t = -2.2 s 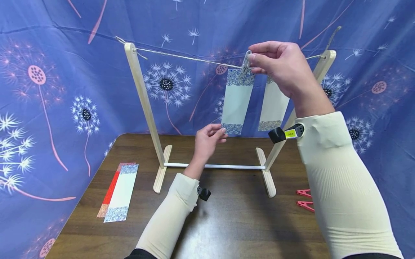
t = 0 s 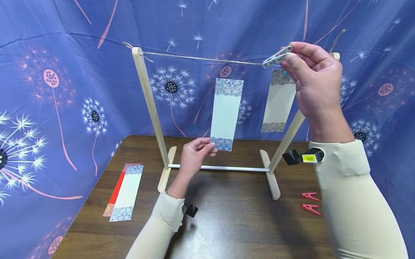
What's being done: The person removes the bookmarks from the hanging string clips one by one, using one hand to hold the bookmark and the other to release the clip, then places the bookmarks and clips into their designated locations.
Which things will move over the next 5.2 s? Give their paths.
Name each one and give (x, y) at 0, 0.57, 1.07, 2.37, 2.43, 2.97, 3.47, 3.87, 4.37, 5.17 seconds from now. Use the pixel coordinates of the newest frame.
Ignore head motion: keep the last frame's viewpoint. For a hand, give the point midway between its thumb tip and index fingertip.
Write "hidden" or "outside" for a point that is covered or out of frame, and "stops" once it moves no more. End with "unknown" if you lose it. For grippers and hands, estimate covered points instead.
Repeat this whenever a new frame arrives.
pale bookmark with blue patterned ends: (226, 115) (200, 127) (166, 132) (126, 162) (127, 164) (130, 181) (131, 191) (132, 196) stops
gray clothespin: (277, 57) (304, 94) (315, 122) (330, 172) (330, 174) (333, 188) (330, 200) (328, 206) (326, 208) (325, 209)
left hand: (217, 143) (190, 157) (160, 166) (117, 192) (117, 193) (116, 205) (114, 217) (117, 221) (116, 221) (112, 219)
right hand: (296, 49) (324, 90) (336, 122) (351, 174) (352, 177) (353, 191) (349, 202) (344, 208) (342, 212) (341, 208)

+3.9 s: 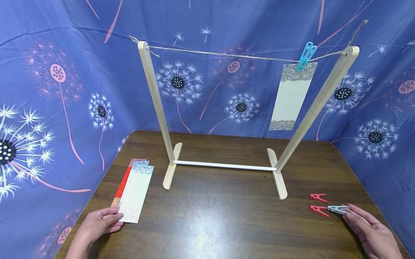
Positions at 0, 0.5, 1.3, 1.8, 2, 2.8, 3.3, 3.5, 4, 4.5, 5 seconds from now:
left hand: (122, 216) (121, 216) (117, 214) (119, 207) (121, 198) (140, 176) (158, 167) (167, 163) (198, 146) (231, 130) (249, 126)
right hand: (356, 212) (353, 215) (352, 212) (360, 205) (364, 194) (365, 143) (369, 109) (364, 96) (357, 69) (350, 50) (350, 31)

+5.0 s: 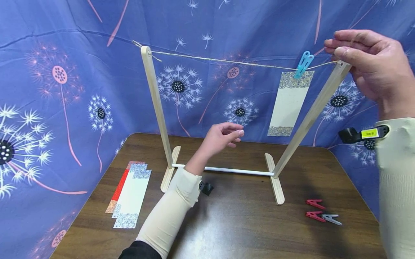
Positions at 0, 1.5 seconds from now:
left hand: (248, 131) (275, 129)
right hand: (346, 42) (321, 50)

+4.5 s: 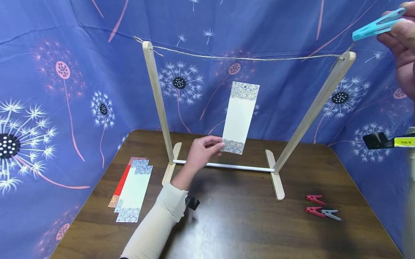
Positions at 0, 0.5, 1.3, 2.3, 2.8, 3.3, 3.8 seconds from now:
cream bookmark with gray patterned ends: (239, 118) (214, 127) (171, 144) (135, 176) (136, 189) (138, 196) (139, 198)
turquoise clothespin: (378, 26) (375, 84) (358, 143) (350, 189) (341, 206) (332, 220) (328, 223)
left hand: (228, 144) (202, 154) (161, 173) (122, 201) (122, 210) (126, 216) (126, 217)
right hand: (405, 16) (399, 75) (381, 142) (371, 193) (358, 209) (348, 222) (343, 225)

